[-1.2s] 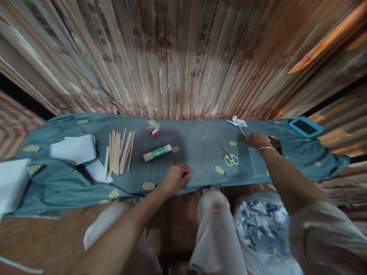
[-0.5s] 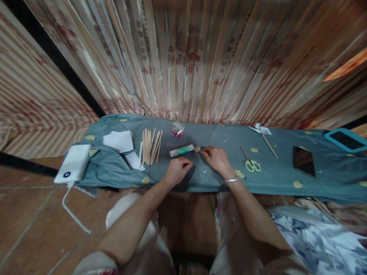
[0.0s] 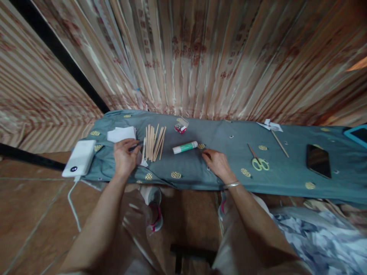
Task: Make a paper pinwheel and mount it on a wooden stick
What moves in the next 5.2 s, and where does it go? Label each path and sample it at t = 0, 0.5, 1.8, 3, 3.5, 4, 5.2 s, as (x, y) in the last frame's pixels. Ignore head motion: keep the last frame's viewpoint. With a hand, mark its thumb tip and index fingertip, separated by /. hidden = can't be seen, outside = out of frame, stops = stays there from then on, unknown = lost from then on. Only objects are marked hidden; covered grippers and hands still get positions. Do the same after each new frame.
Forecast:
left hand: (140, 146)/(140, 142) (131, 147)/(132, 144) unknown

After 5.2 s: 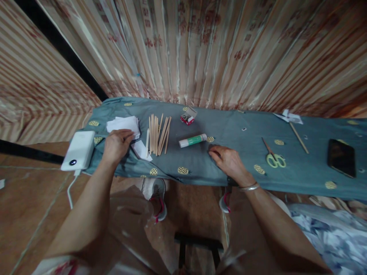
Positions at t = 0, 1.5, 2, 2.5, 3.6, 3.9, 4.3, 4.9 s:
white square paper sheet: (127, 125) (139, 123) (203, 149) (223, 165) (224, 155) (226, 161) (224, 160) (220, 157)
left hand: (133, 135)/(134, 134) (139, 127)/(139, 125) (190, 139)/(185, 138) (215, 158)/(207, 152) (213, 160)/(214, 160) (216, 165)/(220, 162) (214, 164)/(217, 158) (215, 175)/(225, 168)
right hand: (211, 153)/(209, 152) (216, 152)/(212, 153) (225, 152)/(221, 141) (245, 161)/(236, 153) (225, 164)/(225, 168) (230, 162)/(229, 166) (227, 156)/(223, 159) (225, 155)/(222, 157)

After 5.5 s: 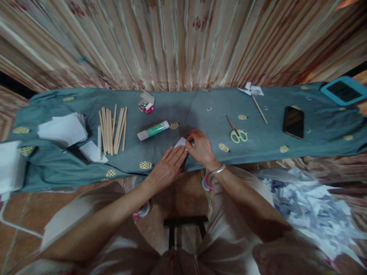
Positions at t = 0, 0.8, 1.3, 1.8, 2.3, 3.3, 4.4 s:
left hand: (179, 166)/(188, 153) (180, 166)/(187, 153) (180, 167)/(187, 153) (172, 167)/(180, 155) (163, 169)/(169, 160) (179, 157)/(177, 136) (174, 146)/(178, 141)
right hand: (189, 140)/(187, 142) (190, 140)/(187, 142) (187, 142)/(186, 140) (196, 146)/(196, 137) (207, 148)/(203, 140) (190, 149)/(191, 143) (181, 147)/(182, 147)

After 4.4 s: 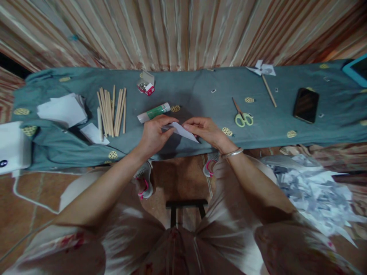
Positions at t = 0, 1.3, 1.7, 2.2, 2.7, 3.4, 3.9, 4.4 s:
left hand: (174, 128)/(178, 123) (179, 141)/(180, 138) (177, 143)/(178, 143) (174, 144)/(174, 148) (173, 142)/(182, 132) (180, 159)/(187, 144) stops
right hand: (182, 127)/(182, 129) (193, 129)/(190, 119) (197, 142)/(186, 138) (190, 138)/(190, 142) (190, 134)/(190, 138) stops

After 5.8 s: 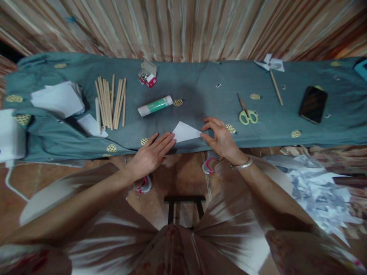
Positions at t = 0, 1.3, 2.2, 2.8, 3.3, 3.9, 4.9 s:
white square paper sheet: (185, 133) (182, 133) (183, 134) (184, 132) (184, 128) (178, 126) (173, 114)
left hand: (164, 156)/(175, 141) (157, 156)/(166, 143) (161, 151)/(167, 141) (172, 141)/(177, 131) (176, 133)/(176, 121) (179, 125)/(176, 130) (171, 114)/(166, 121)
right hand: (201, 134)/(202, 132) (205, 134)/(202, 130) (194, 134)/(193, 128) (189, 137)/(188, 128) (192, 134)/(191, 132) (190, 126)/(184, 127) (193, 109)/(196, 102)

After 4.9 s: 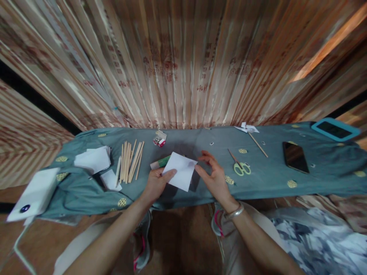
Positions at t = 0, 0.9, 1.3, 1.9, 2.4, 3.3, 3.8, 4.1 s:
white square paper sheet: (180, 170) (183, 170) (185, 172) (193, 167) (191, 171) (193, 188) (196, 187) (198, 186)
left hand: (179, 171)/(175, 176) (179, 171)/(176, 178) (181, 172)/(178, 178) (182, 170)/(178, 178) (181, 169)/(178, 170) (187, 176)/(186, 177) (184, 177)/(186, 178) (184, 178)/(186, 180)
right hand: (196, 167)/(197, 161) (196, 163)/(199, 171) (193, 165)/(191, 166) (201, 162)/(200, 163) (199, 164)/(197, 164) (188, 174)/(188, 176) (192, 173)/(193, 174) (194, 173)/(195, 173)

